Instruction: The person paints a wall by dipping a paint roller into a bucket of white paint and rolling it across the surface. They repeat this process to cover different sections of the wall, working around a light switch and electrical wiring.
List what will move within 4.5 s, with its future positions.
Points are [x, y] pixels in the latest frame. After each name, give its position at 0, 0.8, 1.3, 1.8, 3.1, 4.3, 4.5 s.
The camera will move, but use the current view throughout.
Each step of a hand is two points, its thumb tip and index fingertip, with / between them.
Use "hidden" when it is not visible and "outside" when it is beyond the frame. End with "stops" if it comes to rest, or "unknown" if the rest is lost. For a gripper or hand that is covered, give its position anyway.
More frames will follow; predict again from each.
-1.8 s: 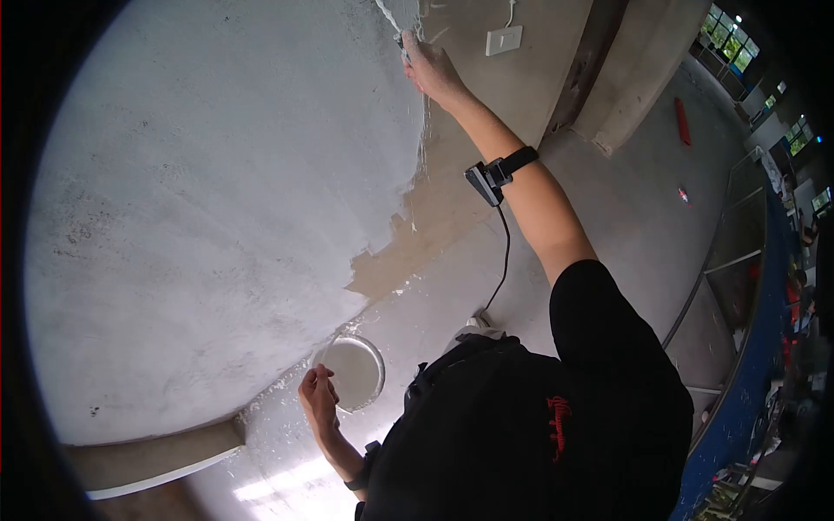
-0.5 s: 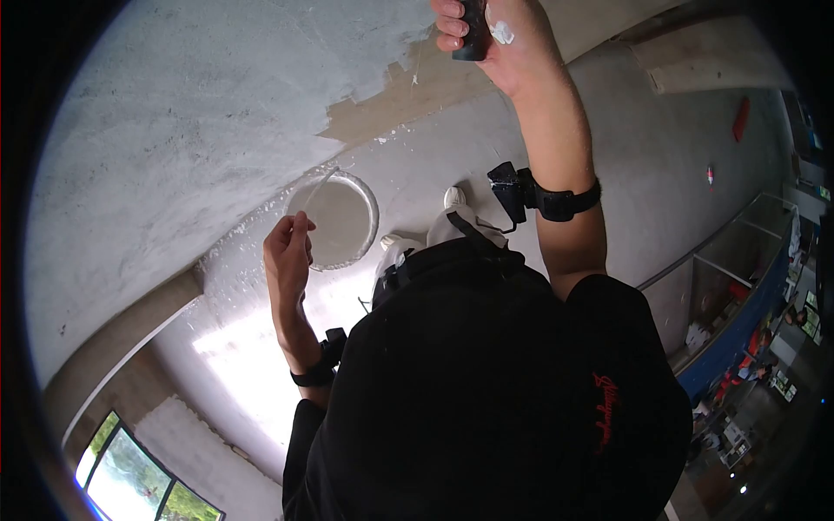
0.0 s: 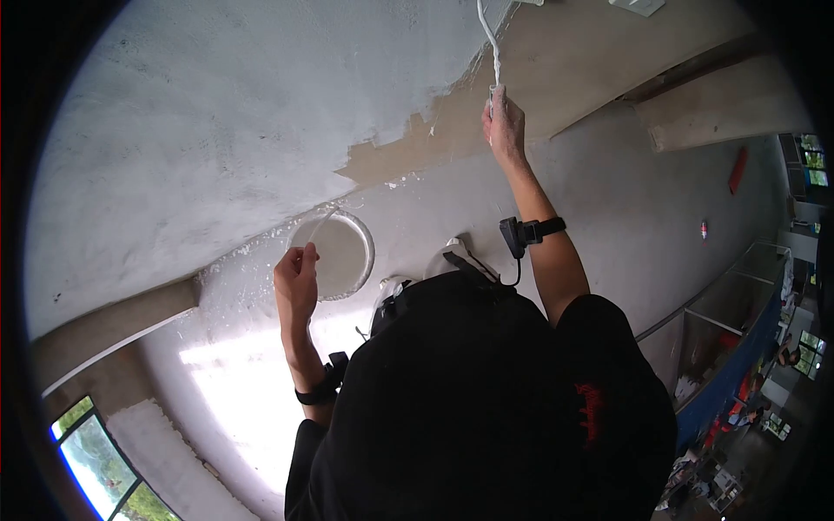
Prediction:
small paint roller: [493, 42] [515, 30] hidden hidden hidden hidden hidden
white paint bucket: [331, 254] [331, 262] [331, 265] [328, 269] [290, 291] [315, 285] [332, 268]
left hand: [310, 245]/[316, 260] [308, 252]/[314, 264] [313, 252]/[316, 261] [307, 256]/[312, 266] [276, 275]/[281, 282] [295, 271]/[300, 269] [311, 257]/[315, 259]
right hand: [501, 86]/[489, 112] [522, 77]/[511, 100] outside unknown

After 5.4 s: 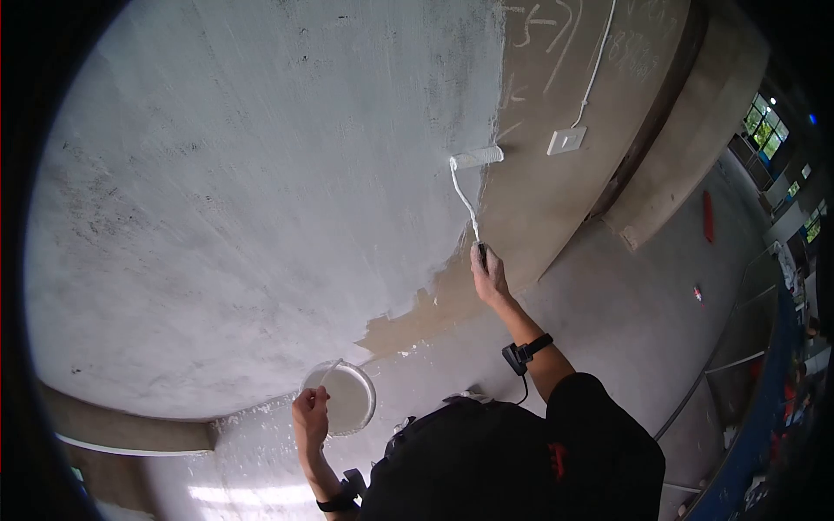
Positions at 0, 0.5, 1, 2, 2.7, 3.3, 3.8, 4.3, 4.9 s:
small paint roller: [468, 204] [465, 238] [503, 90] [461, 254] [452, 265] [438, 217] [447, 283] [450, 288] [474, 161]
white paint bucket: [339, 399] [331, 403] [331, 403] [343, 392] [365, 380] stops
left hand: [321, 388]/[327, 400] [311, 391]/[317, 403] [312, 392]/[320, 402] [323, 383]/[329, 394] [346, 371]/[350, 383] stops
right hand: [474, 247]/[476, 258] [473, 274]/[472, 283] [507, 145]/[505, 171] [468, 287]/[473, 291] [462, 297]/[471, 299] [444, 258]/[454, 267] [453, 311]/[462, 317] [463, 323]/[464, 315] [484, 203]/[486, 215]

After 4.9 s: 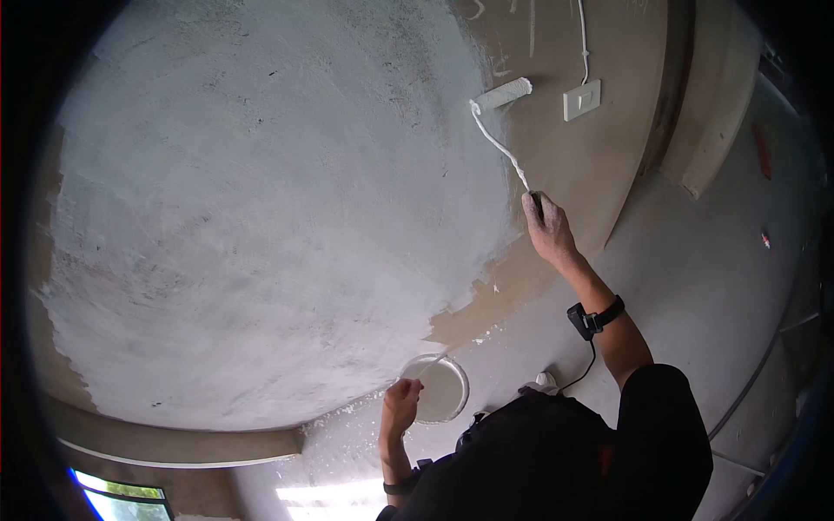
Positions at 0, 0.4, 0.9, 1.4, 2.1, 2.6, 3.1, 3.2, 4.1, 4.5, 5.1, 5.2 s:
small paint roller: [507, 154] [465, 1] hidden outside [521, 232] [525, 275] [504, 203] [495, 176] outside [438, 102] [519, 247] [525, 257]
white paint bucket: [434, 388] [428, 388] [414, 392] [423, 392] [449, 372] [451, 371] [456, 372] [457, 369] [464, 372] stops
left hand: [417, 381]/[421, 388] [414, 377]/[416, 380] [407, 374]/[407, 375] [413, 374]/[415, 378] [433, 360]/[433, 367] [435, 364]/[436, 375] [437, 362]/[438, 373] [437, 364]/[439, 374] [443, 360]/[443, 369] stops
right hand: [527, 197]/[532, 207] [499, 55]/[512, 76] unknown

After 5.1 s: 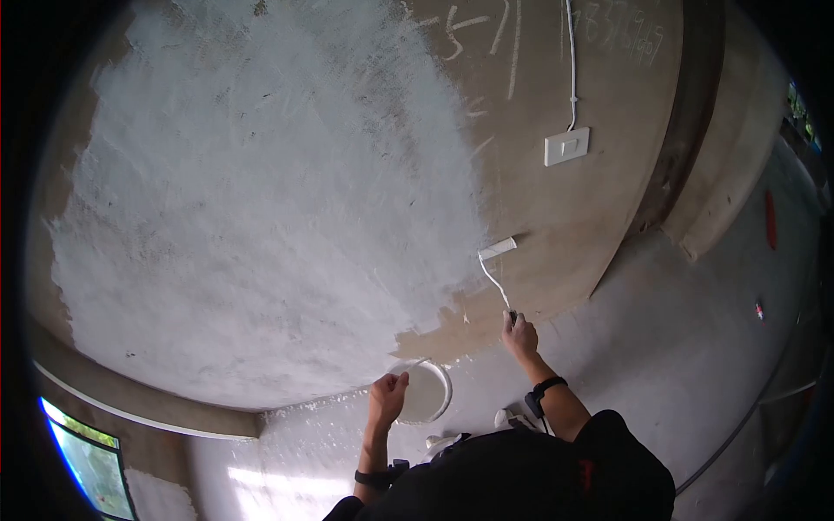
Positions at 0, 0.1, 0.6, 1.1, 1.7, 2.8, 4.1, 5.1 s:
small paint roller: [496, 284] [501, 294] [500, 376] [452, 395] [469, 345] [458, 325] [464, 307] [451, 337]
white paint bucket: [418, 391] [419, 391] [417, 389] [420, 387] [398, 424] [344, 427] [384, 423] [387, 438]
left hand: [405, 374]/[403, 384] [406, 373]/[403, 383] [405, 373]/[405, 382] [404, 374]/[406, 385] [386, 422]/[391, 433] [341, 420]/[346, 427] [375, 419]/[384, 427] [378, 432]/[388, 440]
right hand: [506, 313]/[516, 322] [510, 322]/[519, 327] [527, 390]/[541, 392] [490, 399]/[507, 399] [474, 356]/[481, 368] [468, 333]/[481, 348] [480, 315]/[493, 329] [461, 343]/[473, 355]

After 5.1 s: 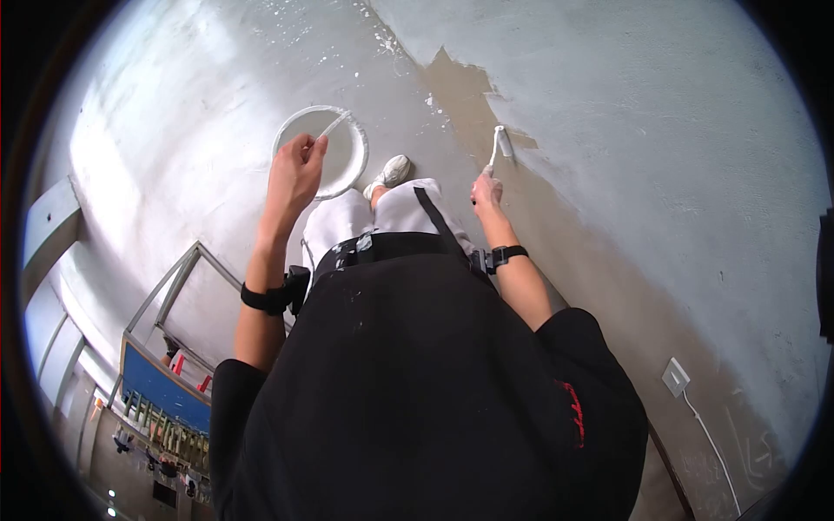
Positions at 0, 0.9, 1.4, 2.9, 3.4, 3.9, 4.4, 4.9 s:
small paint roller: [495, 150] [627, 294] [634, 262] [671, 284] [570, 226] [553, 224] [645, 374] [397, 322]
white paint bucket: [321, 152] [333, 136] [321, 150] [303, 136] [335, 148] [360, 173] [385, 222] [398, 265]
left hand: [325, 136]/[317, 152] [355, 129]/[347, 132] [335, 145]/[324, 151] [306, 117]/[290, 130] [346, 122]/[329, 128] [370, 153]/[350, 149] [402, 204]/[381, 189] [422, 256]/[413, 247]
right hand: [489, 165]/[474, 182] [581, 304]/[557, 302] [587, 272]/[567, 273] [612, 295]/[597, 293] [534, 243]/[519, 248] [509, 236]/[523, 233] [574, 363]/[596, 371] [409, 382]/[414, 377]

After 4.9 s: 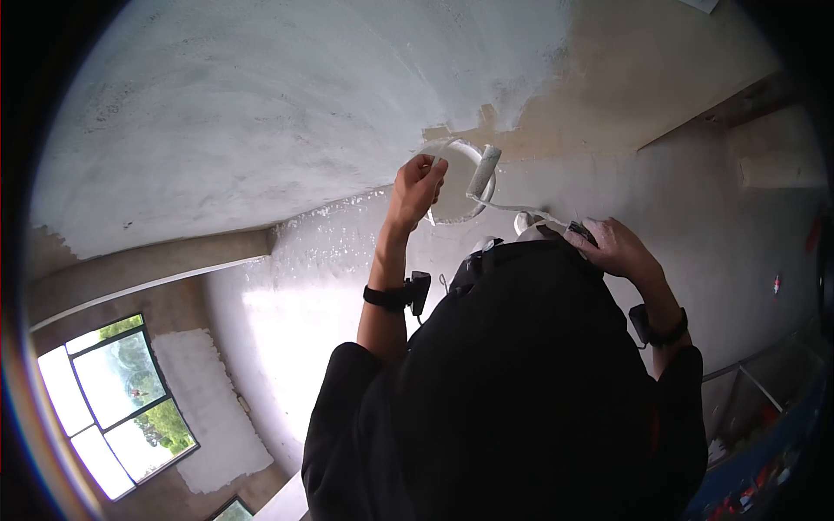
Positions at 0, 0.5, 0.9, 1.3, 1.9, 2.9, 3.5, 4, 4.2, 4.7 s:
small paint roller: [512, 208] [502, 196] [514, 191] [518, 191] [528, 183] [519, 192] [517, 173] [527, 176] [525, 193] [511, 185]
white paint bucket: [455, 181] [482, 172] [491, 168] [494, 165] [504, 160] [495, 168] [495, 171] [498, 176] [495, 186] [478, 170]
left hand: [445, 161]/[448, 168] [461, 160]/[469, 163] [478, 159]/[486, 162] [481, 158]/[489, 160] [472, 161]/[477, 161] [481, 148]/[477, 154] [481, 152]/[479, 159] [490, 153]/[490, 161] [493, 157]/[493, 164] [491, 166]/[491, 172]
right hand: [575, 230]/[595, 237] [540, 207]/[565, 211] [538, 204]/[553, 207] [549, 210]/[550, 209] [555, 207]/[554, 208] [547, 204]/[550, 205] [560, 187]/[570, 212] [560, 200]/[562, 201] [561, 208]/[567, 220] [530, 197]/[545, 205]

